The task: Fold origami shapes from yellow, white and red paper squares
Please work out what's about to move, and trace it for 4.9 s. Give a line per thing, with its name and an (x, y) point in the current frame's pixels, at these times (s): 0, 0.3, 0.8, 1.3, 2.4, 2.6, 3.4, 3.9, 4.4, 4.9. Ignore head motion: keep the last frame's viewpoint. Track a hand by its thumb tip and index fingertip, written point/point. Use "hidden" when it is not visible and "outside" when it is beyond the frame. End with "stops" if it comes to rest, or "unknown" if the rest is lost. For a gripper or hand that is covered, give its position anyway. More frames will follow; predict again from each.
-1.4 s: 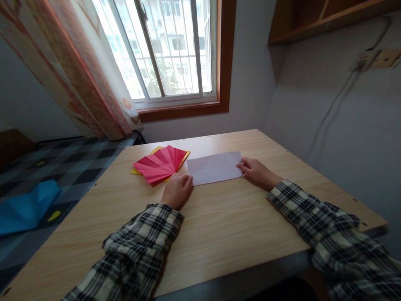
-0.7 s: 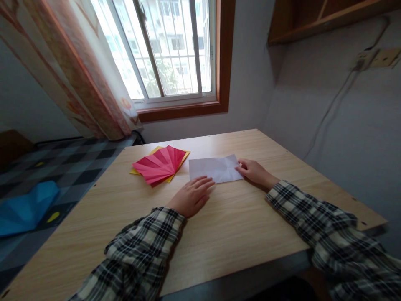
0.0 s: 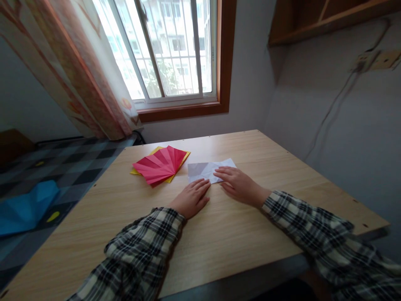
white paper square: (211, 171) (213, 171) (213, 170) (213, 171) (212, 172) (212, 171) (214, 171) (212, 174) (213, 175) (214, 180)
left hand: (209, 198)/(212, 185) (209, 198)/(212, 185) (209, 198)/(210, 185) (209, 198)/(210, 185) (209, 198)/(210, 185) (209, 198)/(210, 185) (207, 196)/(213, 179) (208, 198)/(215, 188) (208, 198)/(214, 188) (215, 201)/(217, 193)
right hand: (222, 183)/(213, 175) (216, 195)/(209, 183) (216, 195)/(210, 183) (218, 196)/(216, 182) (227, 182)/(222, 167) (221, 196)/(216, 183) (222, 195)/(218, 186) (222, 194)/(217, 191) (227, 186)/(228, 189) (231, 183)/(220, 181)

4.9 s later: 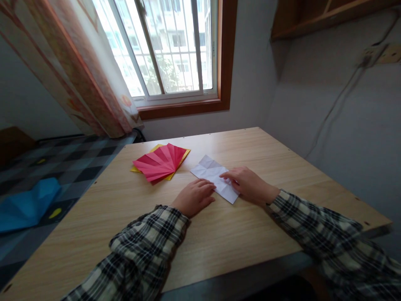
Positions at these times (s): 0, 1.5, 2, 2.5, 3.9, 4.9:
left hand: (214, 198)/(217, 191) (202, 191)/(211, 188) (203, 183)/(207, 181) (201, 183)/(196, 162) (206, 188)/(211, 185) (205, 188)/(203, 178)
right hand: (231, 180)/(220, 179) (232, 174)/(222, 171) (232, 176)/(225, 178) (225, 180)/(230, 187) (221, 190)/(215, 190) (219, 196)/(211, 197)

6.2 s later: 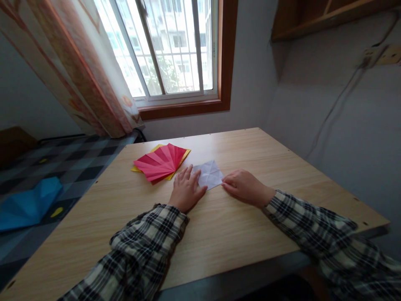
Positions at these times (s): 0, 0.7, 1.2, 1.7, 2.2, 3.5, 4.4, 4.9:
white paper square: (209, 175) (207, 173) (216, 177) (217, 178) (216, 175) (211, 176) (212, 174) (211, 170)
left hand: (205, 187)/(200, 171) (201, 182)/(188, 156) (198, 191)/(213, 192) (219, 203)/(218, 195) (227, 200)/(224, 190) (189, 168)/(189, 165) (185, 168)/(187, 161) (199, 174)/(200, 169)
right hand: (223, 185)/(228, 191) (223, 183)/(225, 188) (231, 173)/(222, 173) (230, 175)/(222, 175) (231, 175)/(220, 173) (240, 169)/(232, 158) (233, 164)/(230, 163) (235, 163)/(232, 161)

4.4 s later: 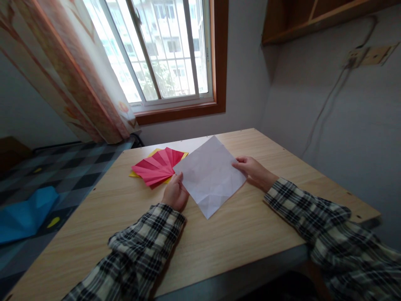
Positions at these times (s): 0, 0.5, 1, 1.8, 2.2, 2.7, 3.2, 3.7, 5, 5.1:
white paper square: (210, 176) (209, 172) (212, 176) (217, 178) (218, 182) (222, 183) (221, 188) (223, 198) (232, 187) (232, 187)
left hand: (183, 172)/(185, 164) (197, 176)/(198, 171) (197, 176)/(196, 171) (211, 189)/(206, 170) (212, 190)/(208, 171) (209, 185)/(210, 174) (212, 192)/(211, 174) (211, 185)/(210, 195) stops
right hand: (230, 165)/(228, 164) (232, 164)/(229, 162) (226, 169)/(222, 168) (227, 160)/(218, 166) (226, 179)/(219, 157) (225, 167)/(222, 166) (225, 167)/(222, 167) (223, 174)/(219, 173) (241, 153)/(241, 154) (242, 152)/(242, 153)

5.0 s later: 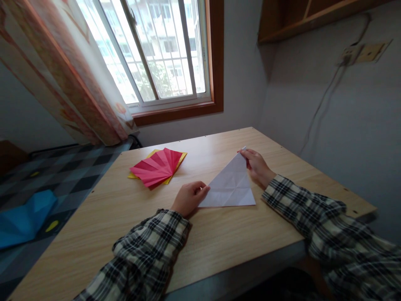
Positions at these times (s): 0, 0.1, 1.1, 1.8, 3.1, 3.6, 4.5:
white paper square: (231, 186) (231, 186) (222, 171) (215, 167) (209, 187) (215, 194) (216, 186)
left hand: (210, 187)/(208, 194) (209, 187)/(207, 194) (203, 179)/(203, 185) (202, 177)/(201, 184) (205, 184)/(205, 177) (209, 187)/(213, 179) (205, 180)/(203, 190)
right hand: (239, 152)/(239, 153) (240, 151)/(240, 152) (228, 164)/(225, 159) (225, 169)/(223, 161) (220, 176)/(213, 172) (213, 175)/(216, 182) (218, 169)/(219, 176)

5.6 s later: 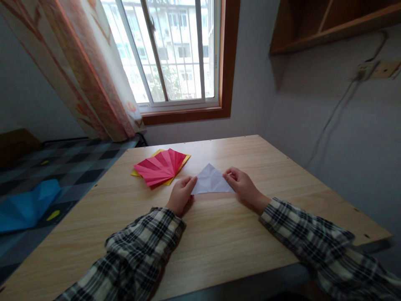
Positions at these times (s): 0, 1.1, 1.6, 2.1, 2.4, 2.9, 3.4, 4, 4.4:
white paper square: (211, 181) (213, 178) (218, 171) (219, 171) (219, 173) (214, 175) (209, 178) (211, 173) (209, 173)
left hand: (200, 177)/(198, 186) (196, 173)/(201, 176) (201, 183)/(199, 173) (210, 192)/(211, 184) (208, 190)/(210, 189) (199, 180)/(199, 183) (190, 174)/(190, 176) (190, 174)/(187, 174) (198, 181)/(194, 176)
right hand: (223, 174)/(224, 180) (227, 172)/(225, 176) (232, 167)/(231, 171) (230, 170)/(229, 174) (229, 172)/(228, 175) (229, 168)/(225, 177) (230, 177)/(229, 164) (231, 171)/(232, 162) (231, 171)/(232, 160)

